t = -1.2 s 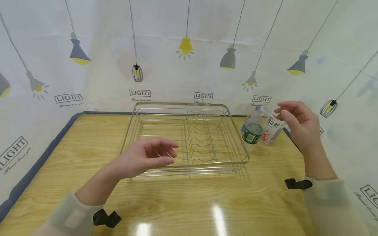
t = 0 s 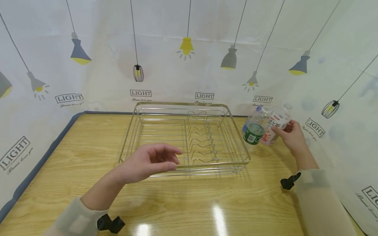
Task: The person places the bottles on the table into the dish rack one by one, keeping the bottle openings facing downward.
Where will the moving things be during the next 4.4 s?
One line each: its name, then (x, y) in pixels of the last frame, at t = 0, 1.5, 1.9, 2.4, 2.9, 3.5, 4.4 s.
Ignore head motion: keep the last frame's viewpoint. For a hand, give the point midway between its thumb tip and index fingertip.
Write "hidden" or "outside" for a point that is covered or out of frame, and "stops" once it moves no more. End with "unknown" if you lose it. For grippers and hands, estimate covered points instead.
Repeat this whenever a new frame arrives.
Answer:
peach tea bottle with pink and white label: (276, 125) (290, 97) (266, 103) (227, 119) (197, 134) (189, 136) (180, 127)
left hand: (180, 158) (175, 151) (175, 146) (177, 141) (182, 133) (184, 128) (168, 123)
right hand: (275, 122) (289, 95) (265, 101) (229, 115) (202, 127) (193, 131) (201, 130)

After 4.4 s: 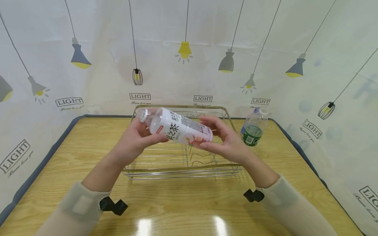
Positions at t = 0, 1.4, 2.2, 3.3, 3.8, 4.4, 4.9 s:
peach tea bottle with pink and white label: (178, 128) (181, 132) (180, 128) (182, 121) (182, 121) (184, 118) (187, 117)
left hand: (167, 124) (173, 131) (174, 132) (178, 122) (178, 123) (168, 124) (136, 137)
right hand: (199, 131) (204, 129) (206, 117) (189, 117) (189, 117) (192, 115) (194, 112)

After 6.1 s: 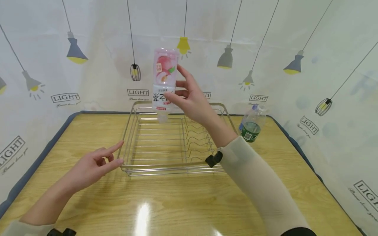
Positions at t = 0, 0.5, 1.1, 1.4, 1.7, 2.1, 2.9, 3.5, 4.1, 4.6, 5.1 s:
peach tea bottle with pink and white label: (165, 83) (151, 79) (145, 87) (144, 94) (143, 100) (145, 104) (145, 106) stops
right hand: (172, 81) (158, 77) (152, 83) (151, 91) (151, 97) (152, 100) (151, 102) (151, 104) (151, 108) (152, 108) (157, 96)

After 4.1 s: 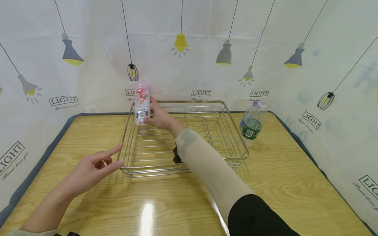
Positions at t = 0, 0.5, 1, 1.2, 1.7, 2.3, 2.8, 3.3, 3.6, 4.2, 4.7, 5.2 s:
clear water bottle with green label: (254, 124) (254, 124) (254, 124) (254, 124) (254, 124) (254, 124) (254, 124) (254, 124) (254, 124) (255, 125) (263, 113) (261, 104)
right hand: (149, 108) (151, 108) (155, 96) (155, 89) (166, 84) (220, 96) (269, 92) (266, 110) (257, 117) (254, 119) (262, 106) (263, 96)

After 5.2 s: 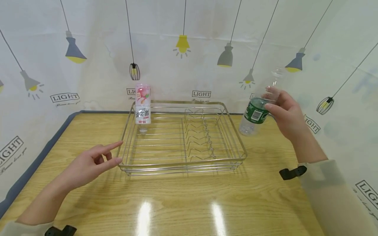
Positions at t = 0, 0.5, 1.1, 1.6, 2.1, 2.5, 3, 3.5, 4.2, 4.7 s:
clear water bottle with green label: (260, 105) (239, 108) (202, 116) (191, 118) (188, 122) (181, 123) (175, 119) (177, 119) (181, 126) (181, 124)
left hand: (126, 149) (127, 144) (164, 124) (181, 113) (181, 112) (170, 116) (159, 117) (159, 120) (168, 129) (175, 127)
right hand: (262, 98) (240, 99) (208, 109) (194, 112) (190, 116) (198, 116) (201, 122) (203, 123) (205, 122) (203, 112)

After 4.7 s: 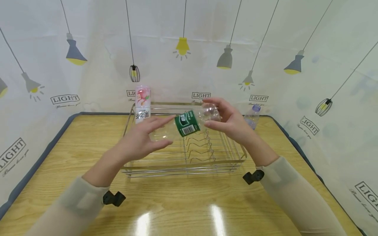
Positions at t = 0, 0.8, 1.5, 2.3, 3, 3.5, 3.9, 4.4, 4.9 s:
clear water bottle with green label: (182, 126) (177, 111) (178, 114) (179, 115) (181, 112) (182, 109) (178, 100) (169, 87) (159, 85)
left hand: (175, 129) (173, 119) (176, 122) (175, 123) (145, 128) (128, 146) (127, 150) stops
right hand: (203, 113) (193, 113) (186, 109) (185, 110) (187, 107) (188, 104) (185, 96) (175, 83) (165, 81)

